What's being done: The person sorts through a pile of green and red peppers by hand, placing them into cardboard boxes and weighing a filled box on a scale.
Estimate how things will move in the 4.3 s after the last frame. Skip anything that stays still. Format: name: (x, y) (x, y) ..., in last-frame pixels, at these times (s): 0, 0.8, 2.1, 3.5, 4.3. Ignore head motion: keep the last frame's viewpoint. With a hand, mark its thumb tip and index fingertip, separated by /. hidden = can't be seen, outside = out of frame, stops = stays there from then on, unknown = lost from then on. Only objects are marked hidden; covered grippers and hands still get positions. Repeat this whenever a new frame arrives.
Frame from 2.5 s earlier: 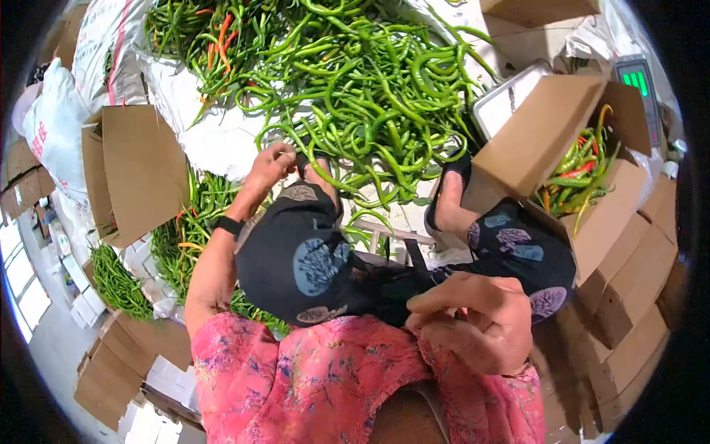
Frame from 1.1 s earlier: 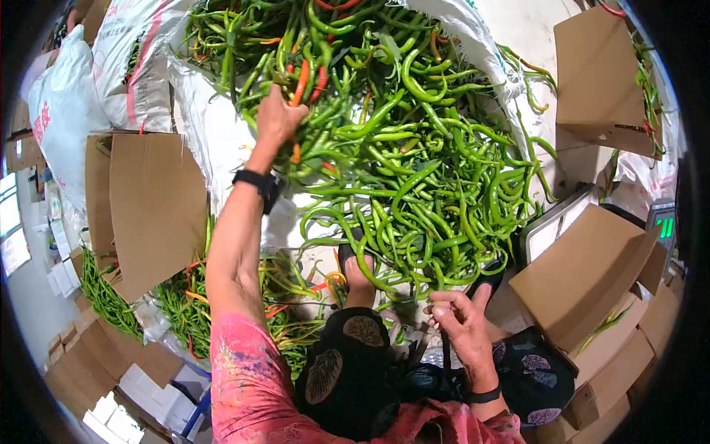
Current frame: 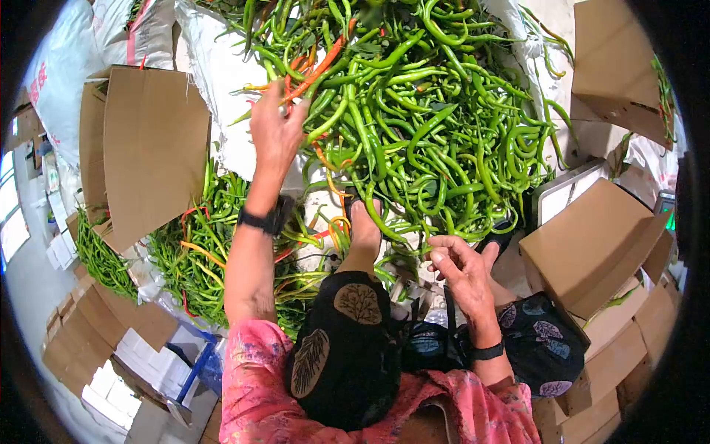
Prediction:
bunch of red, orange and green peppers: (319, 69) (491, 219) (488, 215) (472, 218) (471, 207)
left hand: (302, 104)/(281, 83) (426, 234)/(427, 217) (434, 116)/(426, 108) (306, 128)/(302, 126) (373, 171)/(368, 145)
right hand: (434, 255)/(431, 245) (481, 206)/(473, 192) (471, 219)/(466, 218) (451, 222)/(448, 222) (449, 218)/(446, 210)

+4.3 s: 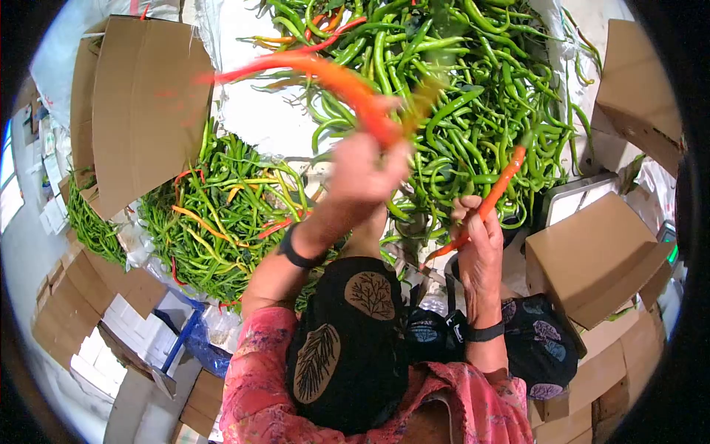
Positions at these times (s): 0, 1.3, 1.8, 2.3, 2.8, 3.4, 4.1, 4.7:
bunch of red, orange and green peppers: (491, 200) (497, 219) (511, 226) (502, 223) (498, 219) (527, 219) (502, 217) (503, 216)
yellow-green pepper: hidden hidden hidden hidden hidden hidden (422, 86) (368, 101)
left hand: (401, 147)/(399, 117) (411, 106)/(423, 101) (440, 98)/(460, 88) (338, 146)/(326, 145) (413, 210)/(417, 206) (420, 120)/(420, 106) (427, 117)/(435, 108) (382, 113)/(384, 100)
right hand: (474, 210)/(468, 200) (472, 214)/(470, 205) (491, 216)/(487, 207) (483, 214)/(480, 207) (478, 213)/(475, 202) (512, 208)/(510, 197) (479, 217)/(481, 203) (485, 214)/(484, 198)

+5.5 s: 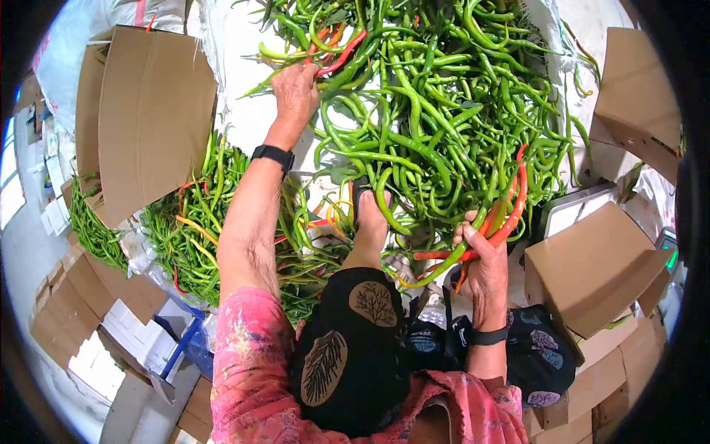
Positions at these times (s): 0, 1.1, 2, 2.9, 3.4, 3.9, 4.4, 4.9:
bunch of red, orange and green peppers: (488, 228) (502, 224) (489, 225) (486, 215) (504, 221) (488, 221) (477, 226) (477, 221)
yellow-green pepper: (286, 55) hidden (332, 99) (453, 184) (254, 121) (205, 157) stops
left hand: (311, 82)/(316, 63) (316, 73)/(314, 56) (316, 114)/(324, 90) (453, 239)/(470, 195) (261, 159)/(250, 123) (349, 142)/(355, 126) (298, 228)/(296, 221) (390, 217)/(393, 211)
right hand: (471, 227)/(473, 214) (491, 217)/(495, 205) (471, 227)/(476, 209) (475, 216)/(480, 192) (492, 217)/(497, 203) (478, 222)/(480, 204) (466, 229)/(470, 211) (466, 222)/(470, 205)

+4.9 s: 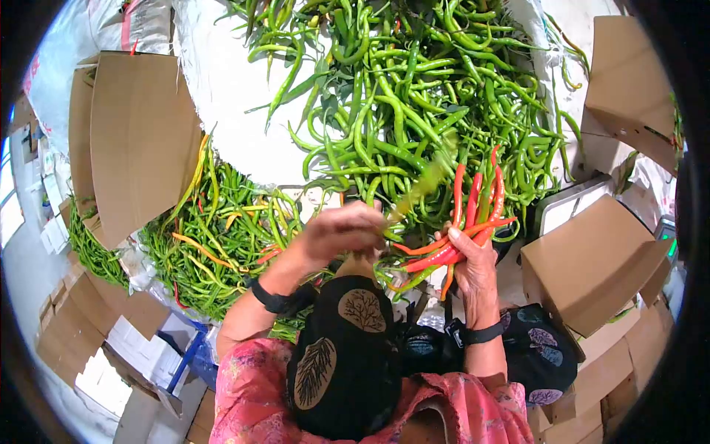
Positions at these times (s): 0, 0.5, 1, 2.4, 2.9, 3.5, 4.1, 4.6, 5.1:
bunch of red, orange and green peppers: (466, 228) (482, 217) (488, 219) (473, 223) (478, 217) (485, 223) (489, 221) (534, 278) (562, 389)
left hand: (375, 230)/(379, 223) (376, 68)/(363, 52) (318, 41)/(319, 26) (347, 171)/(358, 161) (419, 262)/(420, 244) (418, 168)/(420, 164) (367, 62)/(363, 58) (448, 70)/(446, 39) (623, 381)/(634, 342)
right hand: (454, 230)/(459, 211) (464, 228)/(473, 206) (473, 224)/(479, 207) (462, 237)/(460, 217) (475, 230)/(468, 195) (485, 235)/(479, 200) (486, 238)/(480, 203) (524, 309)/(540, 234) (528, 412)/(555, 369)

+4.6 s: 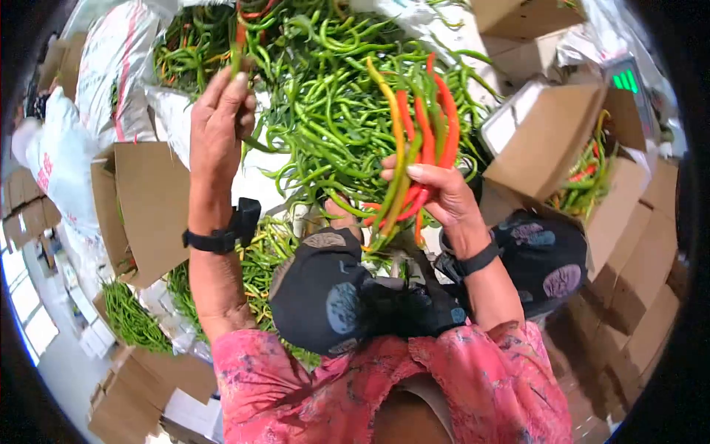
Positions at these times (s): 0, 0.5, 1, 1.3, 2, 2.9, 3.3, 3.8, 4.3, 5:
bunch of red, orange and green peppers: (415, 150) (476, 191) (499, 168) (656, 301) (597, 176) (588, 168) (588, 173) (590, 171) (577, 171) (620, 188)
left hand: (240, 79)/(252, 67) (507, 121)/(500, 99) (506, 140)/(500, 123) (658, 312)/(666, 239) (615, 176)/(616, 148) (603, 167)/(611, 142) (592, 186)/(602, 164) (609, 171)/(624, 152) (580, 163)/(598, 144) (579, 130)/(572, 108)
right hand: (413, 170)/(406, 122) (468, 246)/(451, 184) (488, 220)/(513, 143) unknown

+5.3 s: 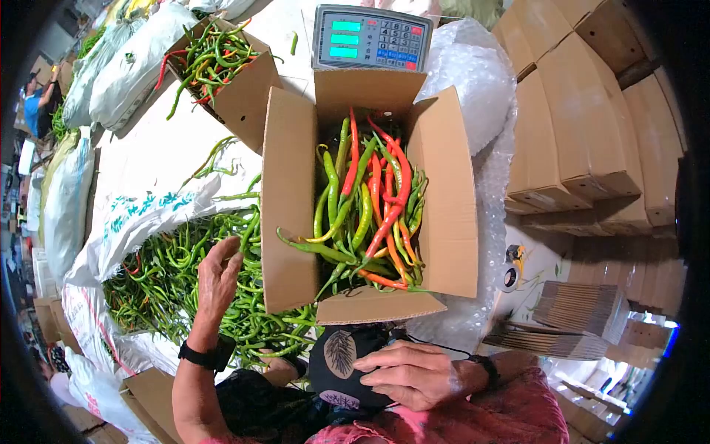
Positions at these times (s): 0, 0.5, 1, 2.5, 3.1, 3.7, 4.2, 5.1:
heap of green and orange peppers: hidden hidden (170, 260) (177, 238) (188, 252) (204, 301) (210, 283) (210, 283)
open white woven sack: (139, 344) (139, 344) (139, 344) (139, 344) (139, 344) (139, 344) (132, 338) (138, 327)
left hand: (238, 256)/(236, 240) (253, 267)/(253, 253) (204, 350)/(203, 342) (152, 266)/(139, 264) (156, 283)/(148, 268) (182, 348)/(179, 341) (144, 317)/(134, 310) (155, 252)/(153, 244)
right hand: (376, 389)/(366, 378) (368, 395)/(356, 384) (255, 436)/(283, 425) (174, 221)/(180, 210) (159, 234)/(162, 234) (166, 277)/(167, 261) (152, 215)/(157, 202) (191, 216)/(197, 208)

